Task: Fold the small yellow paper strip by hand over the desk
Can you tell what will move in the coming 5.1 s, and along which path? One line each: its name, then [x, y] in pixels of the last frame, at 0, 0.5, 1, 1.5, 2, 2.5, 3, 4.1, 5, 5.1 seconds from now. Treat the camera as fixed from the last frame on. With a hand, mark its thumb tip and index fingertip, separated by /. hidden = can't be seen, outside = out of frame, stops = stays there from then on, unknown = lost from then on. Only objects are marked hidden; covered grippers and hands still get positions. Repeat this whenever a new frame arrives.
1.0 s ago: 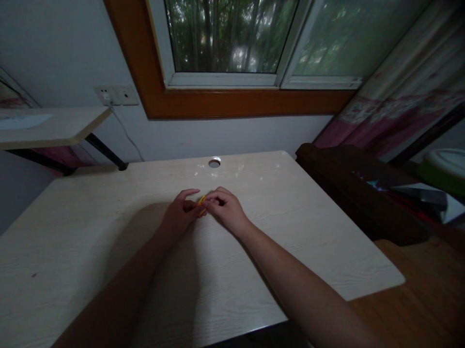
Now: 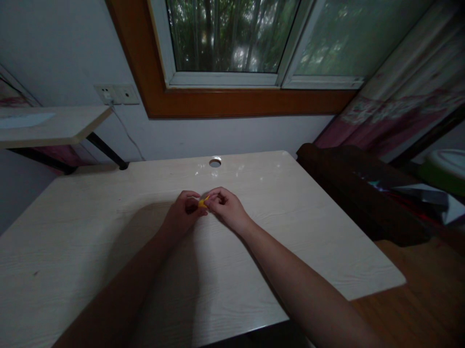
left hand: [206, 209]/[199, 198] [202, 206]/[196, 195] [201, 206]/[197, 195] [202, 208]/[200, 197] [200, 206]/[196, 195] [200, 205]/[196, 194] [199, 203]/[194, 194] [198, 201]/[199, 201] [199, 208]/[201, 208] [199, 208]/[201, 208]

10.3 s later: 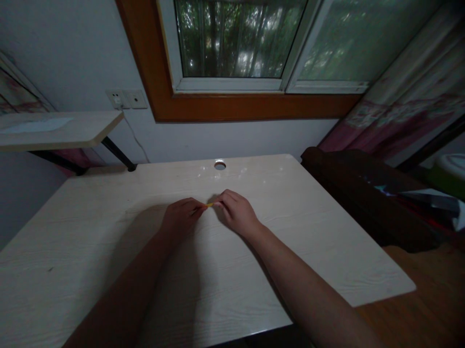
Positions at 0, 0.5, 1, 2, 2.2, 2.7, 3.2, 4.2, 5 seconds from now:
small yellow folded paper: [209, 206] [207, 207] [209, 206] [211, 195] [210, 198] [203, 201] [206, 206] stops
left hand: [204, 208]/[203, 209] [204, 210]/[204, 209] [205, 207]/[203, 211] [196, 198]/[197, 202] [201, 202]/[203, 206] [199, 200]/[202, 206] [203, 203]/[204, 207] [206, 206]/[205, 209] [206, 205]/[205, 205]
right hand: [216, 204]/[215, 205] [212, 208]/[209, 208] [214, 205]/[213, 207] [221, 196]/[217, 196] [222, 199]/[214, 196] [214, 208]/[205, 203] [213, 206]/[209, 207] [211, 211]/[209, 212] [209, 214]/[209, 218]

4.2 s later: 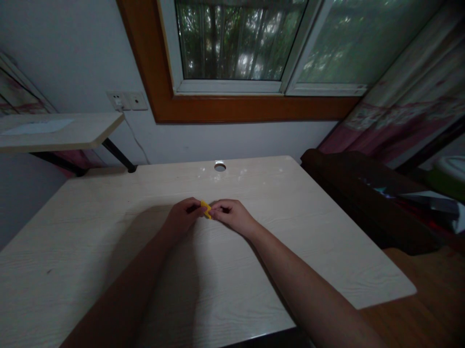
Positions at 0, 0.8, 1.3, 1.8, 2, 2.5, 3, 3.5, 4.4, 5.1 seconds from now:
left hand: [207, 208]/[205, 211] [206, 207]/[205, 207] [206, 207]/[206, 208] [207, 211]/[206, 214] [206, 212]/[205, 215] [206, 210]/[204, 215] [205, 208]/[203, 212] [207, 209]/[206, 213] [204, 207]/[206, 211] [199, 201]/[205, 208]

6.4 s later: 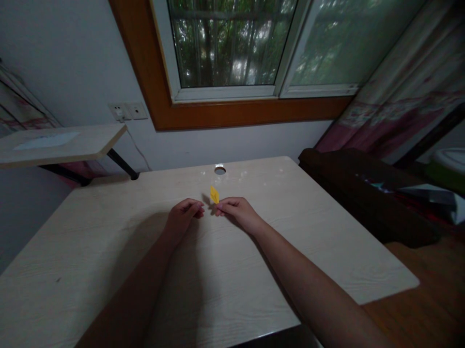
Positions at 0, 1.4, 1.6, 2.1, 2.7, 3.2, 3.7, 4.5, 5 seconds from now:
small yellow folded paper: [215, 196] [206, 206] [206, 207] [209, 202] [203, 207] [204, 207] [205, 206] [208, 207] [210, 205]
left hand: [200, 203]/[203, 207] [207, 209]/[203, 196] [206, 209]/[203, 196] [200, 202]/[199, 205] [204, 204]/[203, 208] [207, 208]/[207, 208] [205, 207]/[202, 198] stops
right hand: [218, 206]/[214, 208] [215, 214]/[211, 218] [216, 216]/[211, 220] [216, 210]/[214, 211] [213, 213]/[211, 211] [213, 211]/[211, 211] [210, 217]/[207, 219] [212, 213]/[206, 211] [211, 213]/[208, 210]

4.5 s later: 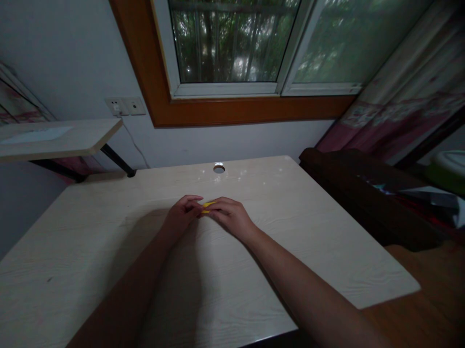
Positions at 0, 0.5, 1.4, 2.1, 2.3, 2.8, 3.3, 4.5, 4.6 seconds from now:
left hand: [203, 207]/[202, 200] [203, 207]/[201, 201] [206, 212]/[205, 209] [207, 212]/[201, 207] [209, 213]/[203, 206] [209, 212]/[205, 207] [210, 215]/[205, 208] [207, 208]/[204, 208] [207, 209]/[204, 208]
right hand: [209, 213]/[204, 211] [209, 213]/[206, 209] [213, 206]/[212, 206] [212, 208]/[209, 209] [213, 207]/[210, 207] [213, 207]/[211, 206] stops

